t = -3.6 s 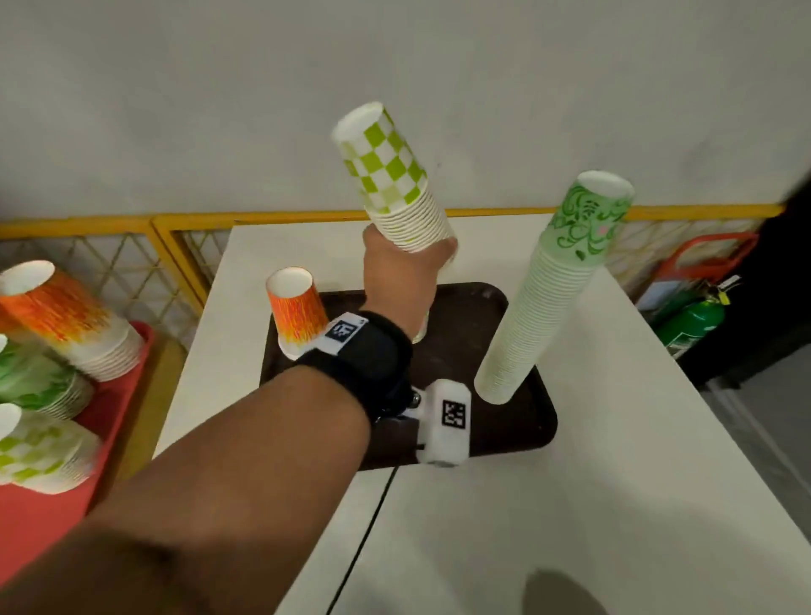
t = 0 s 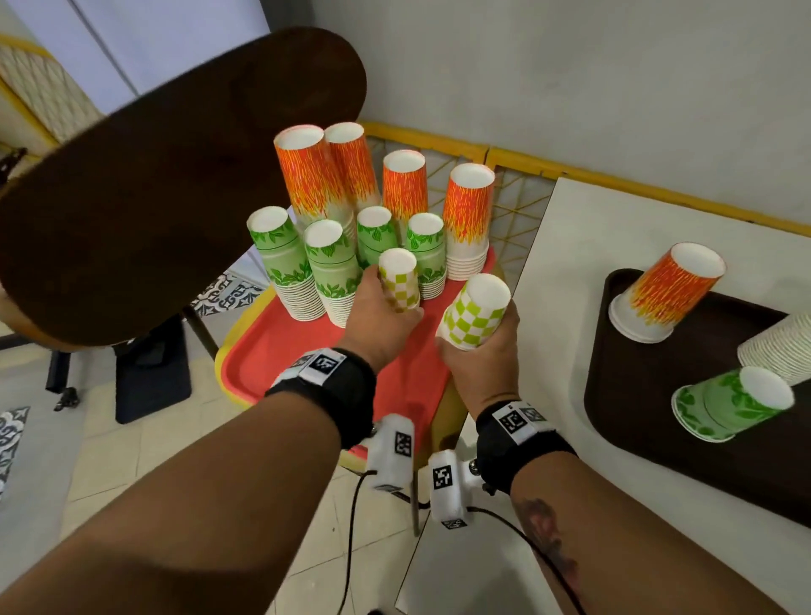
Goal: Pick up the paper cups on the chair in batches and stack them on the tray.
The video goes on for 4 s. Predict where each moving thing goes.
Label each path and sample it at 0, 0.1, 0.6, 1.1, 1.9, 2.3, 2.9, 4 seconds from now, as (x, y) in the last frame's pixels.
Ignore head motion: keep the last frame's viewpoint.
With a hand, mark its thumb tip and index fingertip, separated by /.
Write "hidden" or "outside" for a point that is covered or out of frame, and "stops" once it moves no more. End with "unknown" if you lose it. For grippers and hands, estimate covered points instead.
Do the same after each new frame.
green checkered cup stack: (474, 312) (471, 314) (481, 317) hidden hidden outside hidden hidden
green checkered cup stack: (399, 279) (402, 284) (405, 308) hidden hidden hidden hidden hidden
left hand: (420, 312)/(396, 279) (426, 311)/(392, 278) (442, 331)/(415, 308) unknown

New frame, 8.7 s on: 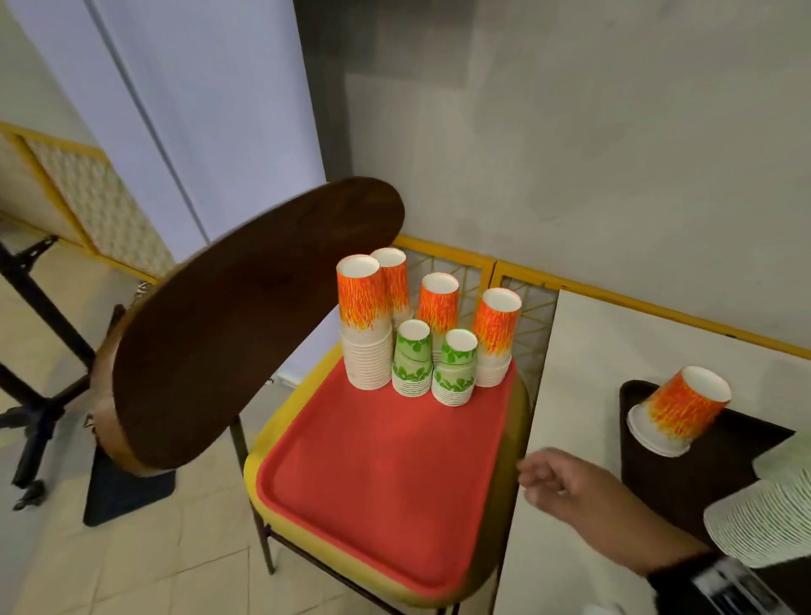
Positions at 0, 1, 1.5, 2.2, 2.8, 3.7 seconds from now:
short green leaf cup stack: (412, 358) (417, 355) (423, 359) (426, 376) (510, 351) outside
short green leaf cup stack: (455, 366) (457, 368) (458, 384) (589, 384) outside outside

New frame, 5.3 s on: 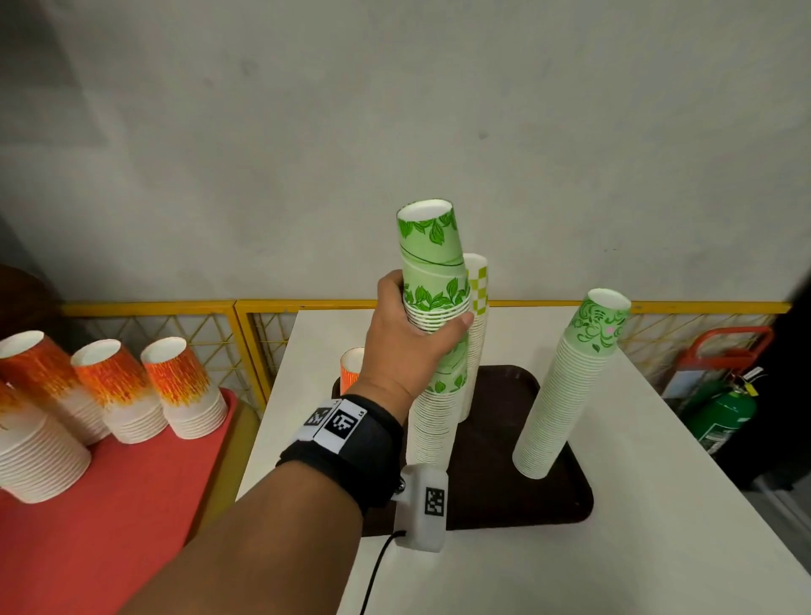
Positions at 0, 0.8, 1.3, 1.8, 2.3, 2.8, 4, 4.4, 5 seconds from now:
orange flame cup stack: (182, 387) (182, 387) (182, 387) (180, 389) (178, 391) (176, 394) hidden hidden (374, 396)

